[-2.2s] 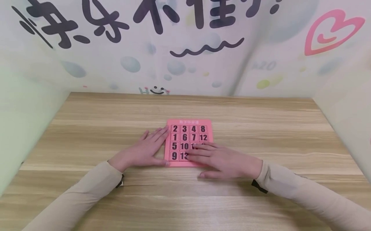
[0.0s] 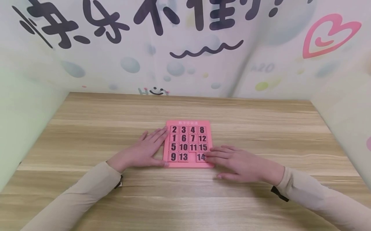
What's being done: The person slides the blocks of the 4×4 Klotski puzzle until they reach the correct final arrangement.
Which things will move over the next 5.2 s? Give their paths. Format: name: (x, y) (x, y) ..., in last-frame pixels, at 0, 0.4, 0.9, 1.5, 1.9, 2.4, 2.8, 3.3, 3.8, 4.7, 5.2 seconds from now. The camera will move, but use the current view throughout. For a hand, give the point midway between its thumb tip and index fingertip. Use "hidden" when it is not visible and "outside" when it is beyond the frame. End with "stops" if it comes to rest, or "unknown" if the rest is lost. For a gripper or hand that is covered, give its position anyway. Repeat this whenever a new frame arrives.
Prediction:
pink number 15 tile: (203, 148) (203, 148) (203, 148) (203, 147) (203, 147) (203, 149) (203, 149) (203, 153) (203, 156) stops
right hand: (210, 166) (205, 167) (202, 167) (207, 156) (208, 157) (209, 159) (208, 159) (209, 161) (212, 166) (209, 153) (206, 145)

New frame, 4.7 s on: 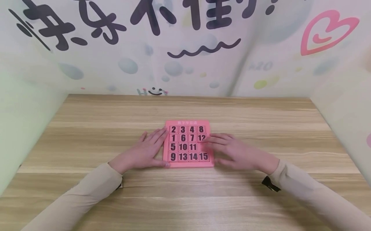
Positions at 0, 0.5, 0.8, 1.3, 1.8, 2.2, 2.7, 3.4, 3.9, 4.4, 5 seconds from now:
pink number 12 tile: (202, 138) (202, 138) (202, 138) (202, 143) (202, 146) stops
right hand: (208, 153) (206, 144) (206, 146) (207, 150) (207, 153) (207, 154) (206, 149) (204, 139) (204, 134) (204, 136) (205, 141)

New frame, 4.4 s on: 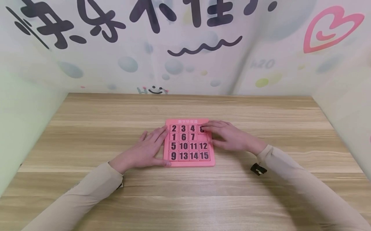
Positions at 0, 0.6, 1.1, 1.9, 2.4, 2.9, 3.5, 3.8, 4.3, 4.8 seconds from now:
pink number 8 tile: (202, 129) (202, 134) stops
pink number 4 tile: (192, 128) (192, 128) (192, 128) (192, 128) (193, 128) (192, 128) (193, 129) (193, 128) (195, 128) (201, 129)
right hand: (205, 135) (205, 140) (206, 142) (204, 141) (196, 136) (192, 136) (195, 137) (194, 137) (195, 137) (201, 137)

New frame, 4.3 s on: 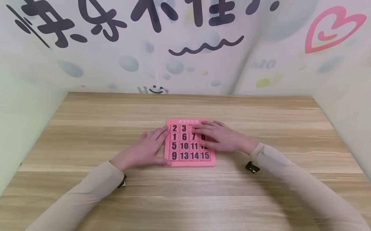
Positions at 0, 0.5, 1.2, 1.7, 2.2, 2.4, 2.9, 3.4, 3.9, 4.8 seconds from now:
pink number 3 tile: (184, 128) (184, 128) (184, 128) (184, 128) (184, 128) (184, 128) (186, 129) (190, 129) (193, 129) (193, 129)

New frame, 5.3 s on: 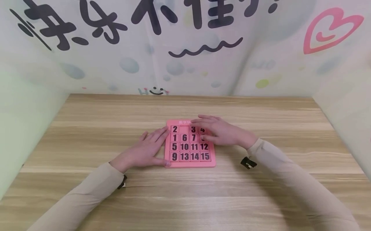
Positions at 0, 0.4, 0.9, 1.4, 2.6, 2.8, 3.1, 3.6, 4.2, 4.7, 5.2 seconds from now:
pink number 2 tile: (175, 130) (175, 130) (175, 130) hidden (184, 129) stops
right hand: (195, 131) (188, 133) (179, 134) unknown

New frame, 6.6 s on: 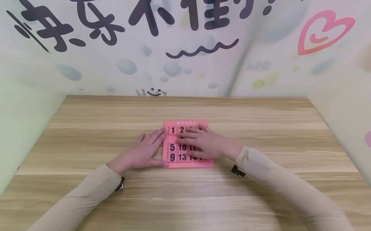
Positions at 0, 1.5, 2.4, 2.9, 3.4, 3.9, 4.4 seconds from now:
pink number 5 tile: (172, 148) (172, 146) (172, 145) (173, 142) (173, 138) stops
right hand: (181, 146) (181, 155) (179, 154) (179, 151) (178, 148) (181, 147) (182, 154)

